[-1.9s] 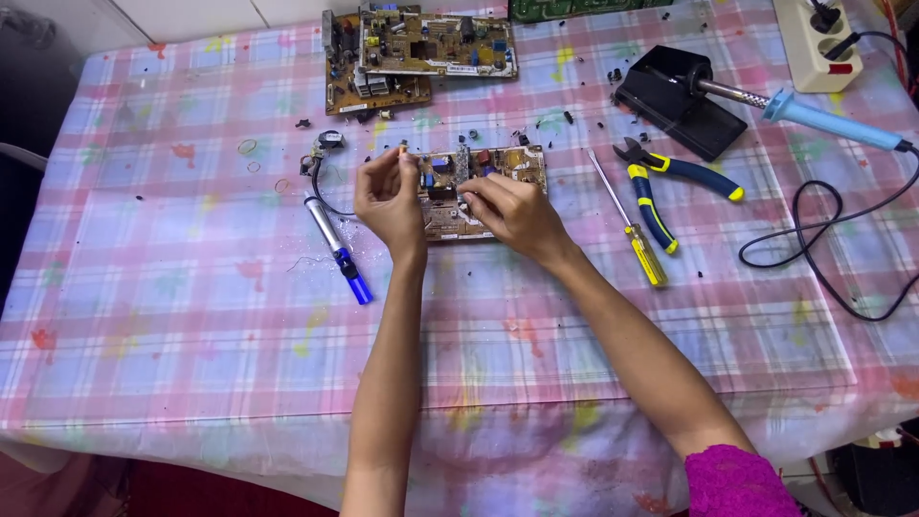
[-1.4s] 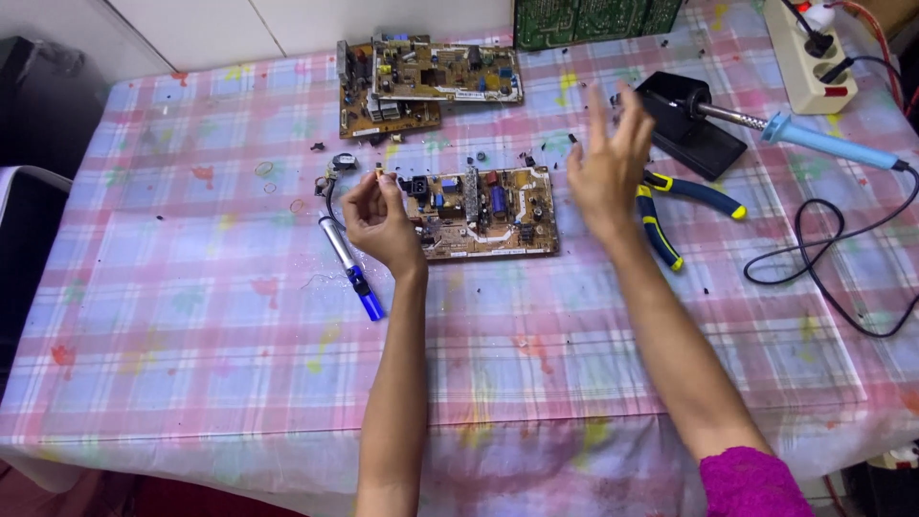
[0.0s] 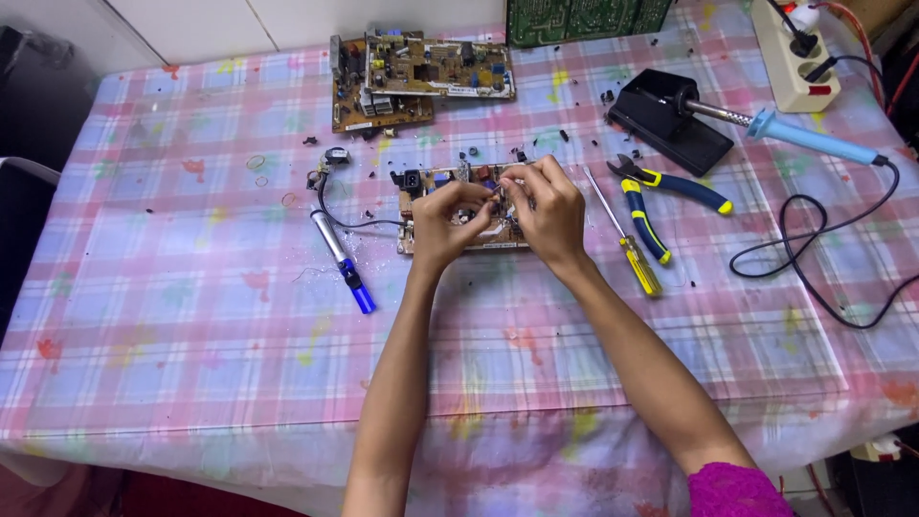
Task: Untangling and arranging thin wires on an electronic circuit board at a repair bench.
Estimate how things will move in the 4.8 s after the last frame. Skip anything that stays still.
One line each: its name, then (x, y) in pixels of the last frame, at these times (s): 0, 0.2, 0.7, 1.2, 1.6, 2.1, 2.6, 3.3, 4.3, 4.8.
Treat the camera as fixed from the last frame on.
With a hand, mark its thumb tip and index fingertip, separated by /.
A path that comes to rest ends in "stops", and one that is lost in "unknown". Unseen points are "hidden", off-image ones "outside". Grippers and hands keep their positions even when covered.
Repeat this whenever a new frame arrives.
small wire-wound coil bobbin: (495, 198) (480, 185) (499, 205) (489, 185) (481, 187) (489, 193) (467, 175) (489, 190) (479, 179) (469, 177)
thin copper wire: (503, 185) (498, 181) (520, 174) (502, 182) (488, 189) (499, 182) (481, 198) (493, 175) (487, 185) (484, 190)
left hand: (495, 202)/(492, 195) (479, 195)/(473, 183) (496, 210)/(495, 199) (490, 193)/(484, 179) (489, 196)/(477, 185) (491, 200)/(483, 179) (471, 184)/(461, 174) (491, 199)/(487, 185) (480, 187)/(474, 176) (469, 182)/(464, 172)
right hand: (504, 179)/(506, 179) (500, 176)/(504, 182) (532, 160)/(531, 164) (486, 194)/(494, 186) (494, 189)/(492, 187) (506, 180)/(505, 180) (489, 207)/(489, 207) (501, 188)/(488, 170) (518, 177)/(508, 152) (494, 193)/(490, 191)

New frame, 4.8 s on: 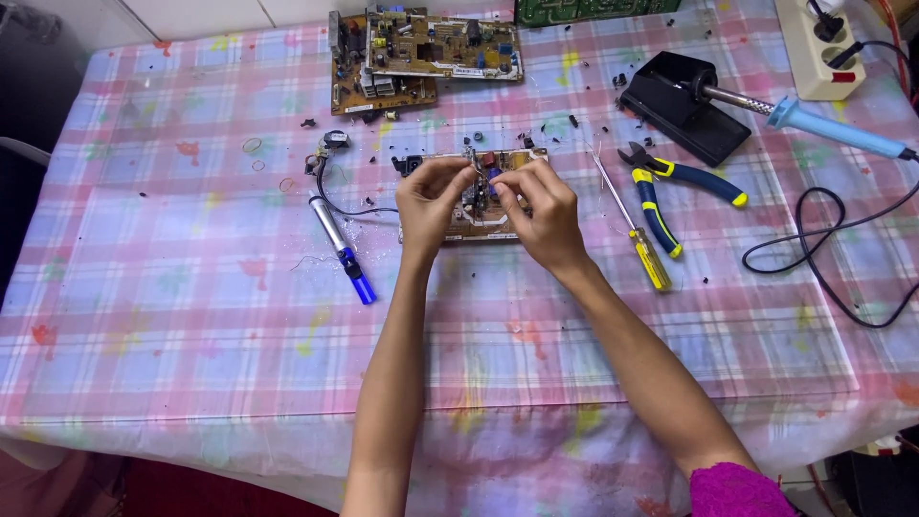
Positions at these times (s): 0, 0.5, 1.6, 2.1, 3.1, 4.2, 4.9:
small wire-wound coil bobbin: (472, 165) (472, 164) (479, 169) (477, 176) (491, 192) (456, 162) (495, 188)
left hand: (473, 171)/(467, 160) (473, 169)/(465, 160) (481, 175)/(473, 163) (476, 178)/(472, 167) (492, 196)/(488, 184) (458, 168)/(450, 157) (495, 196)/(491, 182)

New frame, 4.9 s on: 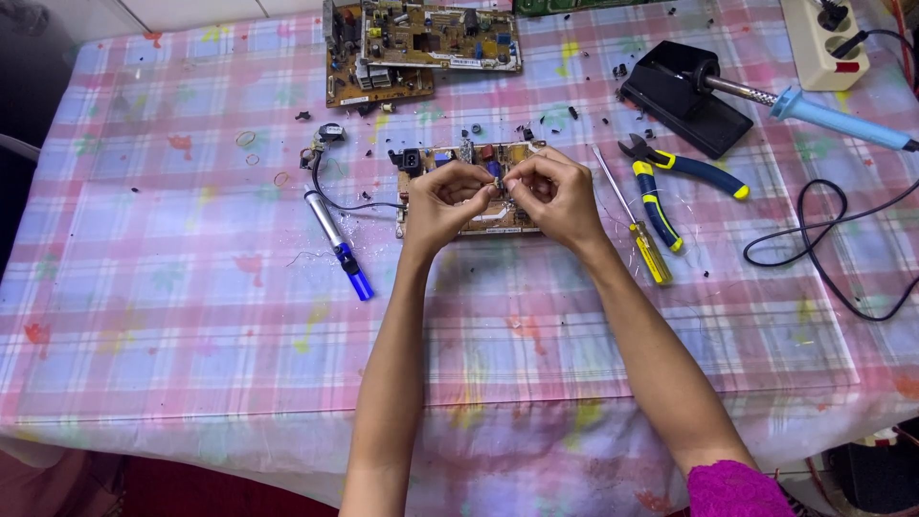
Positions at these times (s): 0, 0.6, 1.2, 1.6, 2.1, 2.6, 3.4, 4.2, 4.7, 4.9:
small wire-wound coil bobbin: (495, 182) (499, 188) (469, 160) (470, 162) (502, 188) (485, 176) (470, 166) (506, 195) (468, 157) (477, 164)
thin copper wire: (505, 181) (512, 178) (508, 180) (498, 173) (507, 173) (495, 185) (518, 161) (522, 164) (508, 172) (506, 173)
left hand: (496, 190)/(491, 176) (501, 195)/(496, 179) (469, 165)/(463, 155) (470, 167)/(464, 155) (504, 197)/(497, 182) (484, 180)/(481, 168) (467, 175)/(465, 162) (506, 203)/(503, 185) (468, 164)/(465, 154) (475, 169)/(474, 161)
right hand: (512, 183)/(508, 178) (517, 176)/(517, 173) (518, 182)/(520, 180) (508, 180)/(507, 171) (511, 167)/(506, 171) (498, 186)/(497, 189) (529, 161)/(526, 160) (530, 159)/(531, 165) (518, 177)/(521, 179) (504, 182)/(512, 132)

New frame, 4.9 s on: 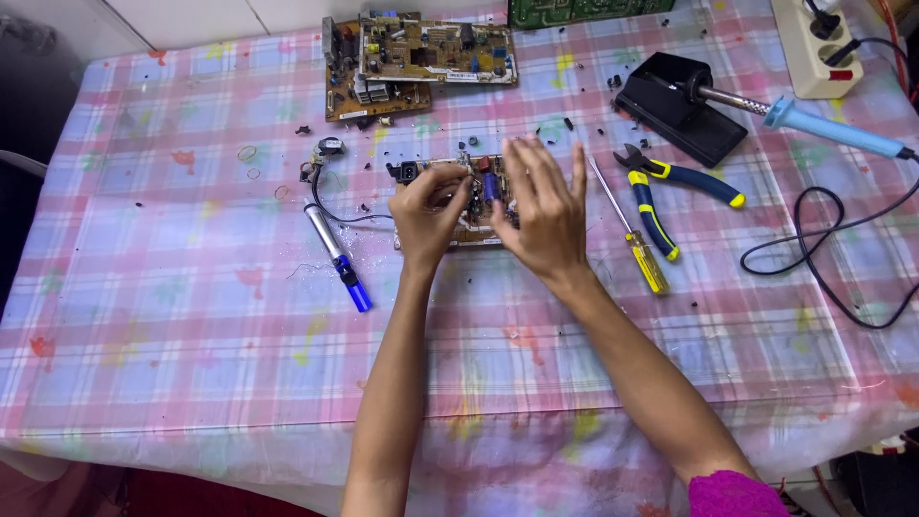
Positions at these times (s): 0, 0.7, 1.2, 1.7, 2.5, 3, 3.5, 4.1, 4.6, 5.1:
small wire-wound coil bobbin: (470, 174) (485, 186) (468, 172) (461, 173) (498, 202) (466, 169) (502, 194) (498, 194) (464, 163) (481, 170)
thin copper wire: (499, 182) (493, 184) (492, 188) (506, 168) (514, 174) (491, 162) (508, 173) (524, 165) (511, 171) (491, 178)
left hand: (468, 178)/(467, 171) (482, 191)/(473, 179) (468, 177)/(460, 168) (459, 178)/(454, 172) (498, 206)/(491, 192) (462, 173)/(458, 171) (502, 203)/(495, 188) (499, 199)/(491, 185) (465, 170)/(455, 162) (482, 178)/(472, 168)
right hand: (497, 191)/(503, 142) (496, 190)/(492, 182) (497, 193)/(499, 193) (521, 174)/(515, 165) (522, 167)/(515, 168) (514, 185)/(493, 162) (514, 170)/(506, 168) (533, 158)/(531, 159) (522, 170)/(521, 172) (493, 182)/(488, 176)

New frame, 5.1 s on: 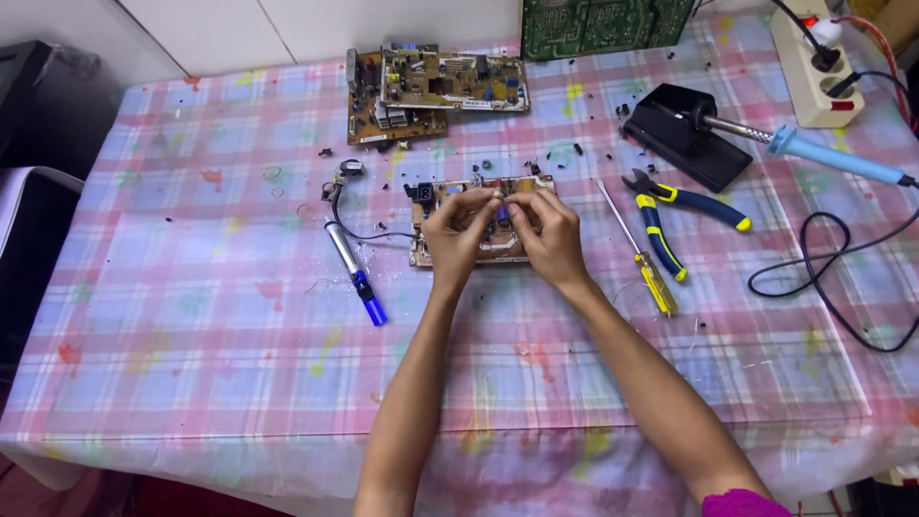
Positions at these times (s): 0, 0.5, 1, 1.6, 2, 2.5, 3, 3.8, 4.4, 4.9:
small wire-wound coil bobbin: (498, 195) (495, 201) (507, 210) (480, 189) (503, 200) (489, 194) (476, 188) (515, 217) (511, 212) (475, 188)
thin copper wire: (507, 203) (508, 211) (541, 191) (528, 191) (513, 201) (505, 209) (512, 206) (527, 199) (539, 189) (518, 197)
left hand: (499, 202)/(490, 193) (499, 207)/(493, 197) (509, 214)/(503, 209) (481, 195)/(471, 189) (501, 206)/(495, 195) (489, 200)/(482, 190) (479, 194)/(470, 187) (514, 221)/(509, 208) (512, 218)/(507, 208) (475, 192)/(467, 186)
right hand: (509, 206)/(504, 201) (509, 212)/(509, 210) (551, 190)/(549, 190) (540, 196)/(536, 191) (514, 204)/(507, 197) (510, 213)/(508, 210) (520, 209)/(521, 211) (531, 191)/(527, 193) (546, 186)/(545, 189) (527, 198)/(526, 201)

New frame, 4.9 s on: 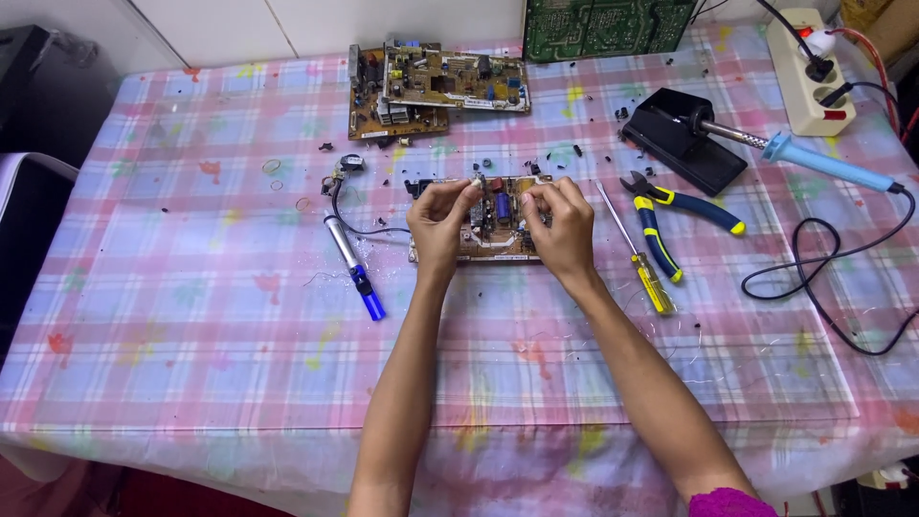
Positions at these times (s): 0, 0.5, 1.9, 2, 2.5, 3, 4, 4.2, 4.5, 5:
small wire-wound coil bobbin: (477, 184) (498, 198) (489, 191) (500, 200) (467, 179) (500, 195) (447, 192) (500, 200) (508, 213) (519, 218)
left hand: (477, 188)/(469, 182) (498, 204)/(493, 193) (489, 194)/(484, 186) (500, 204)/(494, 193) (467, 185)/(460, 178) (500, 201)/(493, 192) (451, 198)/(446, 187) (506, 207)/(507, 199) (512, 218)/(515, 219) (514, 225)/(518, 211)
right hand: (527, 196)/(527, 199) (522, 207)/(510, 182) (526, 201)/(526, 201) (544, 192)/(541, 194) (519, 210)/(518, 210) (515, 201)/(509, 196) (538, 185)/(531, 189) (518, 200)/(514, 202) stops

